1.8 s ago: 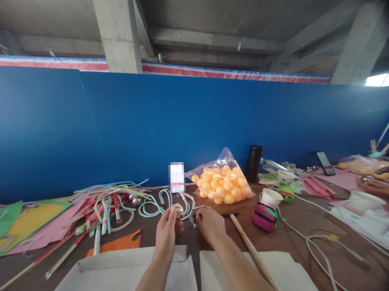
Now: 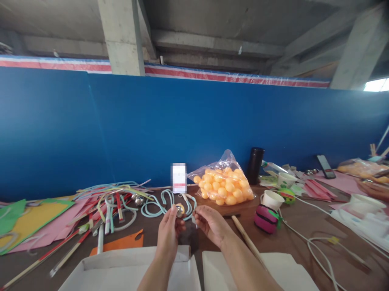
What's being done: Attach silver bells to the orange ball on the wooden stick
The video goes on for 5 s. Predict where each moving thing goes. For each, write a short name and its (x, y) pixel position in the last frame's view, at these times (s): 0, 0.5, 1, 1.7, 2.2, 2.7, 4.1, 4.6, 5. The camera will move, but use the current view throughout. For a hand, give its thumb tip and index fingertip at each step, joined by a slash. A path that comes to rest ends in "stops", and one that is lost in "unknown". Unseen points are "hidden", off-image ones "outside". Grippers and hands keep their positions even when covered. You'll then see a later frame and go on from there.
small silver tack: (194, 213) (193, 211) (187, 212) stops
left hand: (177, 208)/(180, 207) (176, 206)/(181, 207) (178, 208)/(184, 212) (180, 206)/(185, 216) stops
right hand: (197, 207)/(198, 211) (195, 207)/(196, 212) (190, 213)/(190, 212) (189, 215)/(189, 215) (190, 215)/(190, 215) stops

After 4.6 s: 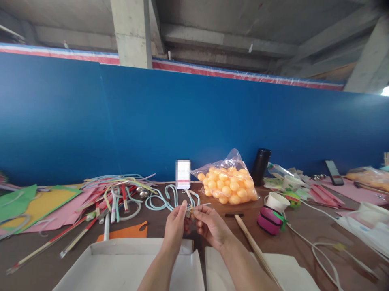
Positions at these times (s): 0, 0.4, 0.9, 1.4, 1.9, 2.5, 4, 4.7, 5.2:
orange ball studded with silver tacks: (188, 211) (188, 211) (189, 213) (189, 213) (189, 213) (188, 212) (188, 208) (177, 202) (178, 202)
wooden-handled hammer: (252, 242) (252, 242) (252, 242) (252, 242) (252, 242) (252, 242) hidden (223, 213) (203, 215)
left hand: (186, 202)/(189, 214) (187, 202)/(189, 214) (187, 204)/(190, 215) (188, 203)/(190, 216) (189, 203)/(191, 214) (186, 203)/(186, 218) (186, 203)/(190, 207) (176, 202)/(176, 196) (174, 204)/(176, 200)

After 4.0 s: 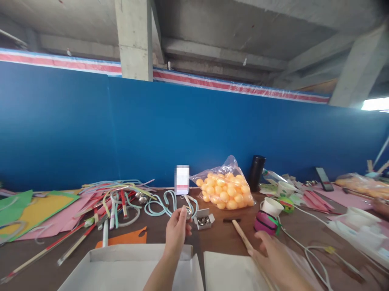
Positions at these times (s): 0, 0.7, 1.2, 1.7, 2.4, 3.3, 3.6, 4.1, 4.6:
orange ball studded with silver tacks: (188, 213) (177, 206) (177, 207) (176, 205) stops
wooden-handled hammer: hidden (222, 217) (202, 219) (197, 225) (196, 227) (197, 224) (196, 224) stops
left hand: (186, 207)/(189, 212) (176, 207)/(176, 201) (174, 209)/(176, 205) (172, 207)/(175, 206) (171, 207)/(175, 207) stops

